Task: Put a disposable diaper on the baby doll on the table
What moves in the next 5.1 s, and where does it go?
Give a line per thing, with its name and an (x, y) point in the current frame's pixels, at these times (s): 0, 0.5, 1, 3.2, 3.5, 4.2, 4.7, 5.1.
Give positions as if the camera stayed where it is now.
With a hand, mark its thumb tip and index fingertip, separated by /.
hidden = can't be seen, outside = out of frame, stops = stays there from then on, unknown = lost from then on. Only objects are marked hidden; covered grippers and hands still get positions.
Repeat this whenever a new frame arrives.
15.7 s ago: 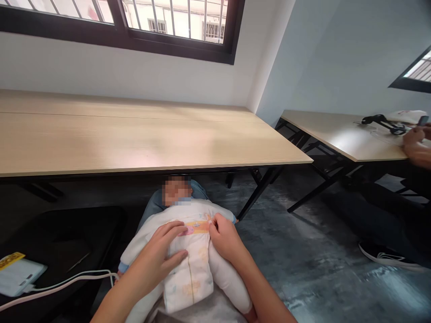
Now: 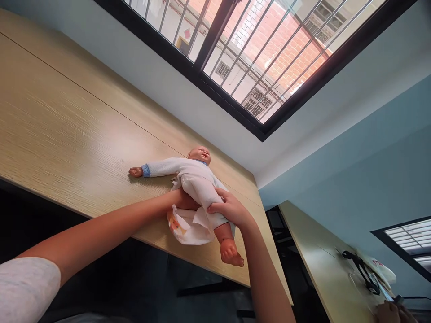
baby doll in white outfit: (197, 184) (194, 191) (193, 196) (188, 199) stops
white printed disposable diaper: hidden hidden (172, 244) (191, 200) (189, 201) (189, 206) (191, 209) (192, 210)
right hand: (208, 209)/(204, 195) (198, 220)/(195, 203) (192, 218)/(193, 204) (207, 193)/(205, 196) (207, 195)/(204, 200) (208, 198)/(209, 203) (215, 194)/(216, 198) (216, 200)/(214, 205)

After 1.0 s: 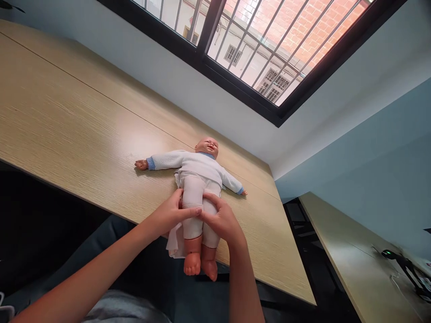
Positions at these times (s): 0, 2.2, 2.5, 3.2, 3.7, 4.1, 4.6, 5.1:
white printed disposable diaper: (176, 235) (196, 191) (194, 192) (194, 197) (195, 200) (197, 201) (193, 200) (192, 199)
right hand: (196, 209)/(198, 195) (214, 183)/(212, 187) (214, 186)/(212, 191) (215, 190)/(217, 194) (222, 184)/(224, 189) (223, 191)/(222, 196) (230, 191)/(231, 193) (222, 198)/(220, 198)

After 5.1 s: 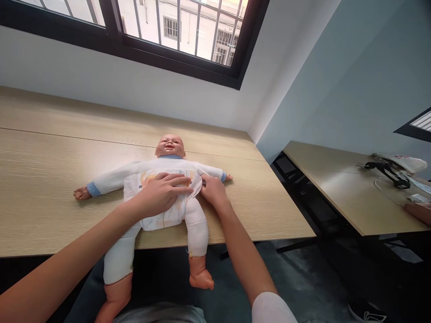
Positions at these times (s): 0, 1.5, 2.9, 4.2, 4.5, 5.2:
white printed disposable diaper: (163, 201) (164, 201) (162, 201) (160, 203) (159, 203) (150, 200)
left hand: (177, 191)/(193, 193) (201, 180)/(199, 182) unknown
right hand: (201, 185)/(199, 185) (199, 183)/(206, 184) (202, 183)/(205, 182) (185, 180)/(179, 175) (200, 174)/(198, 175) (159, 176)/(153, 175)

